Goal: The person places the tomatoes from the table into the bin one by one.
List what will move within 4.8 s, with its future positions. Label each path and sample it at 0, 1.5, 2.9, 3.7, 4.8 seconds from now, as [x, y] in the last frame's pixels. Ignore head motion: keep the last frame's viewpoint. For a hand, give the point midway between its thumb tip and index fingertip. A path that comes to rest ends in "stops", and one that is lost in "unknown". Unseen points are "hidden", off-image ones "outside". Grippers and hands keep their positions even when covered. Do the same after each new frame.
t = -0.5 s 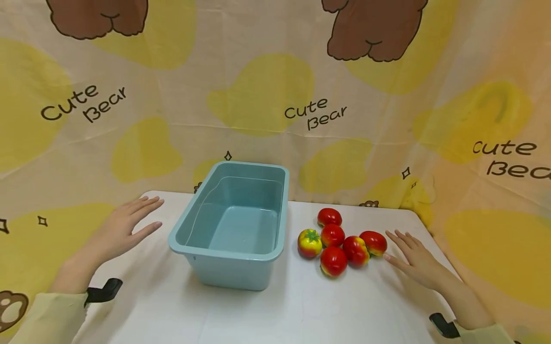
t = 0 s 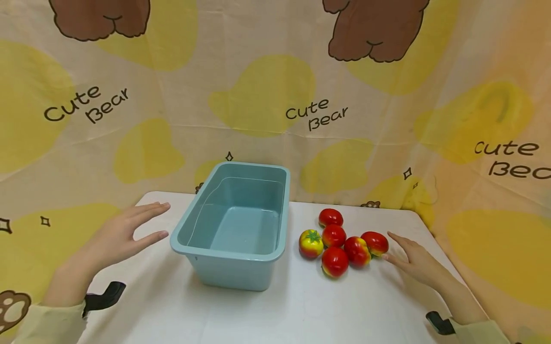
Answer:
red and yellow tomato: [375, 245] [374, 243] [379, 238] [377, 227] [347, 212]
left hand: [164, 221] [175, 236] stops
right hand: [383, 245] [375, 243] [381, 238] [379, 227] [350, 214]

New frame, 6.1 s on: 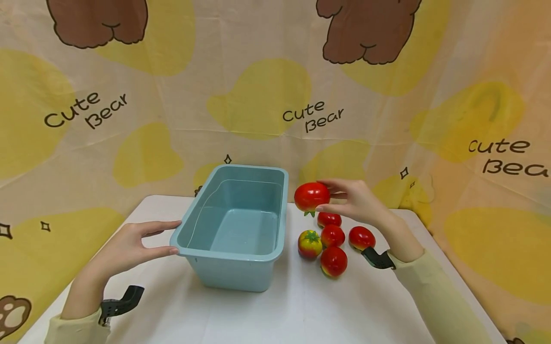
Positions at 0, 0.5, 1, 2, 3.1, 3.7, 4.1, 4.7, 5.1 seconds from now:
red and yellow tomato: [312, 198] [296, 193] [281, 190] [259, 182] [238, 180] [234, 246] stops
right hand: [315, 196] [299, 193] [285, 189] [263, 181] [244, 178] [241, 180] [259, 187] [283, 196] [298, 204]

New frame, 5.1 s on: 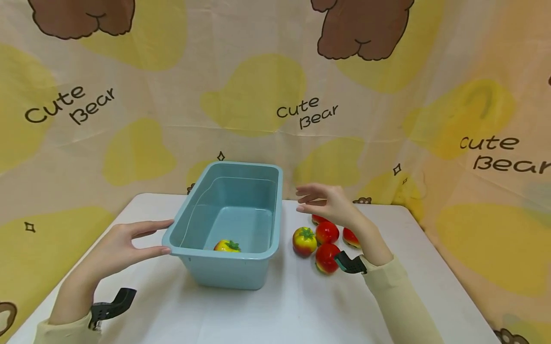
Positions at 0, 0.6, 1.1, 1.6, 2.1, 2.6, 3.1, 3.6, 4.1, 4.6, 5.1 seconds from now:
right hand: [293, 201] [309, 216] [318, 226] [327, 236] [334, 246] [334, 253] [331, 255] [329, 255] [329, 255] [331, 255] [334, 253]

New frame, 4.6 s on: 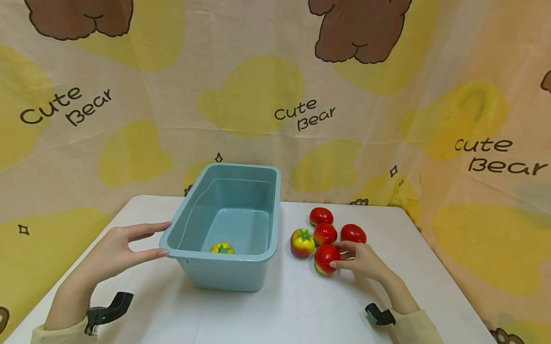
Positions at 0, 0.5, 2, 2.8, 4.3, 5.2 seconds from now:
red and yellow tomato: [327, 259] [330, 257] [332, 241] [322, 228] [300, 207] [286, 194]
right hand: [329, 256] [332, 254] [334, 239] [324, 226] [304, 205] [288, 191]

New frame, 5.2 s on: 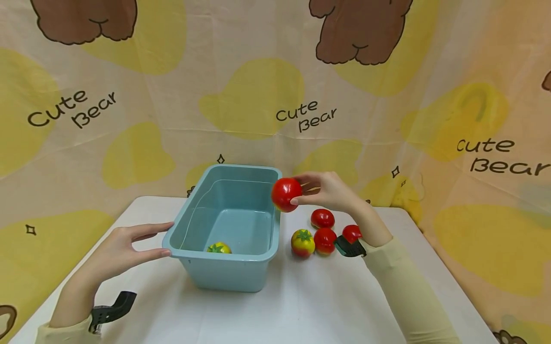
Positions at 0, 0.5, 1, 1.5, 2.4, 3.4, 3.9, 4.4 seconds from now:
red and yellow tomato: [287, 195] [276, 188] [265, 185] [258, 185] [243, 183] [252, 251] stops
right hand: [289, 192] [279, 186] [268, 181] [261, 180] [246, 177] [254, 182] [270, 188] [282, 193]

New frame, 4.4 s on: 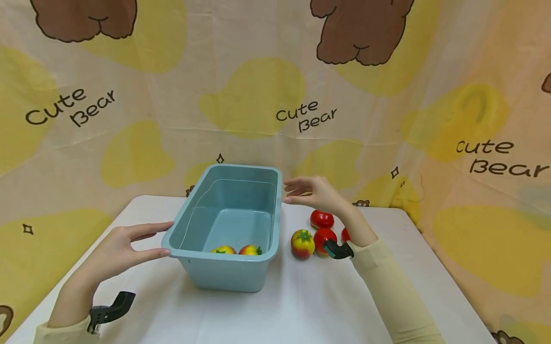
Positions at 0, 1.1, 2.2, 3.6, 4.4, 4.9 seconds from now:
right hand: [283, 193] [307, 208] [331, 220] [360, 228] [353, 235] [353, 235]

